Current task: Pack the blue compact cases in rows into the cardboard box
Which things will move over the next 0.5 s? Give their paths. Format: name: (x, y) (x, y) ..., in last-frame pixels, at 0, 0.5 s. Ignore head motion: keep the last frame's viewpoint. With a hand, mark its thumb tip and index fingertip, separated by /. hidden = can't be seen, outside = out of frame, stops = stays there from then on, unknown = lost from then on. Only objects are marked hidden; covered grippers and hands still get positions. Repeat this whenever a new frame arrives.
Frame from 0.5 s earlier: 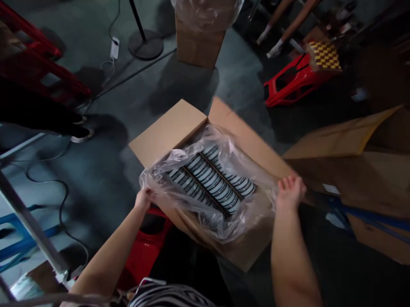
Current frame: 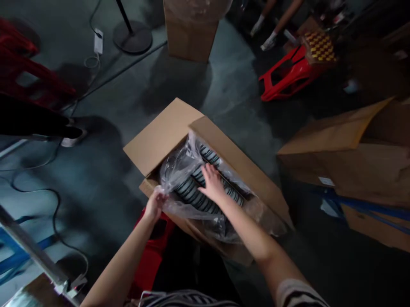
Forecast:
clear plastic liner bag: (195, 188) (183, 191)
left hand: (161, 190)/(161, 193) (164, 181)/(169, 180)

